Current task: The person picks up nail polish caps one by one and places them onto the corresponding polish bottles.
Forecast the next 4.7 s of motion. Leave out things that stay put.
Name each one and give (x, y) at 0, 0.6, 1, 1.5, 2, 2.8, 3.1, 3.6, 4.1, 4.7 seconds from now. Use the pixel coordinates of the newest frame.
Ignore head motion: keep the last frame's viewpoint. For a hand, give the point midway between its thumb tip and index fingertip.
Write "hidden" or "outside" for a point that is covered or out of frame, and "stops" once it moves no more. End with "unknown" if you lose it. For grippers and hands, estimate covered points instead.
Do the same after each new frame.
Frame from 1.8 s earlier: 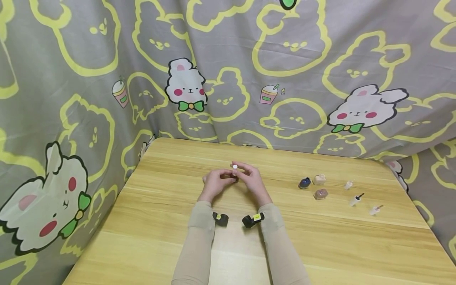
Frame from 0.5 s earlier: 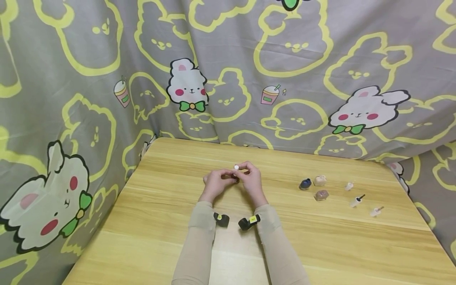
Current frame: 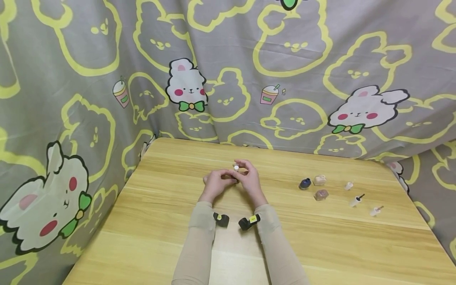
left hand: (236, 177) (236, 178) (236, 178) (236, 178) (235, 177) (234, 175) (233, 174) (232, 164) (235, 164) (248, 171)
right hand: (233, 166) (234, 169) (234, 170) (234, 168) (236, 166) (247, 172) (255, 174) (268, 178) (280, 190) (311, 202)

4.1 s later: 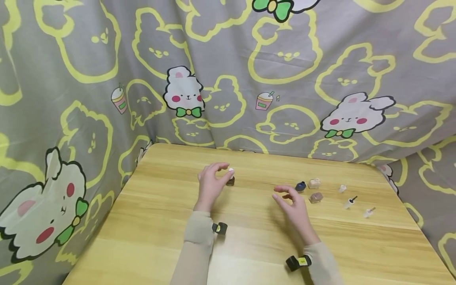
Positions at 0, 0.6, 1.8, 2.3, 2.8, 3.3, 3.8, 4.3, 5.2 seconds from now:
left hand: (232, 168) (245, 175) (281, 196) (296, 204) (305, 204) (312, 201) (315, 201) (319, 199) (322, 200)
right hand: (276, 193) (306, 204) (349, 208) (367, 211) (386, 218) (378, 213) (369, 212) stops

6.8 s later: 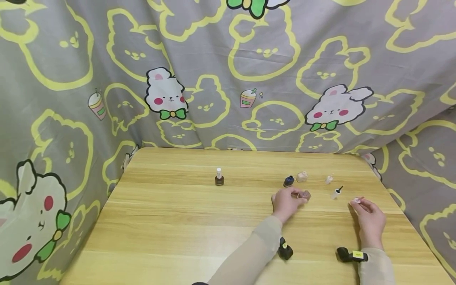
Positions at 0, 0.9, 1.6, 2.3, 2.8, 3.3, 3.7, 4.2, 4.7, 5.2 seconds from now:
mauve nail polish bottle: (304, 196) (291, 197) (281, 192) (272, 186) (269, 184) (269, 185) (270, 186) (270, 187) stops
white cap with mauve brush: (357, 201) (340, 197) (310, 185) (297, 181) (292, 183) (291, 184) (289, 185) stops
left hand: (307, 198) (294, 200) (284, 195) (275, 188) (271, 187) (271, 187) (272, 188) (273, 188) (274, 189) (276, 190)
right hand: (357, 202) (341, 198) (310, 185) (297, 181) (293, 184) (291, 184) (289, 186) (288, 186) stops

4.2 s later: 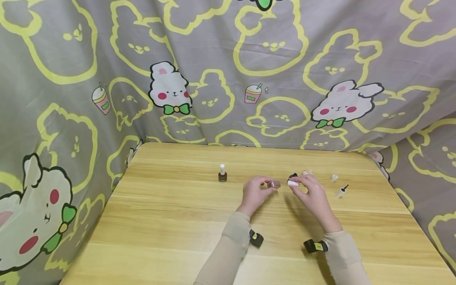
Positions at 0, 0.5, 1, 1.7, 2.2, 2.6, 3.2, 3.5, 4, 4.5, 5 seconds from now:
mauve nail polish bottle: (274, 184) (275, 185) (277, 186) (276, 188) (276, 188) (275, 186) (269, 181) (263, 178) (258, 176) (252, 176) (249, 177)
white cap with mauve brush: (293, 184) (292, 183) (291, 185) (288, 187) (287, 187) (284, 183) (273, 176) (268, 173) (262, 171) (255, 170) (252, 172)
left hand: (277, 185) (278, 186) (280, 188) (282, 189) (282, 190) (279, 187) (271, 181) (266, 179) (260, 176) (254, 176) (251, 177)
right hand: (292, 184) (292, 184) (290, 186) (288, 187) (287, 188) (288, 181) (285, 173) (277, 171) (267, 168) (259, 167) (254, 168)

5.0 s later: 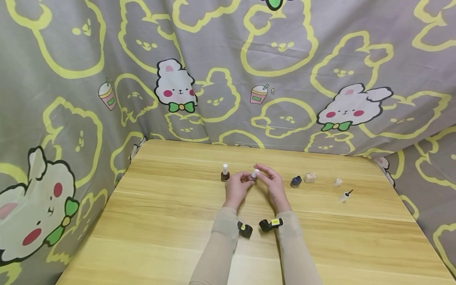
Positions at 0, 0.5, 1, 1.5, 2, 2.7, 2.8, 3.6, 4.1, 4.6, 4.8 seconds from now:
left hand: (253, 178) (252, 180) (251, 182) (246, 184) (246, 182) stops
right hand: (258, 169) (256, 172) (253, 174) (247, 176) stops

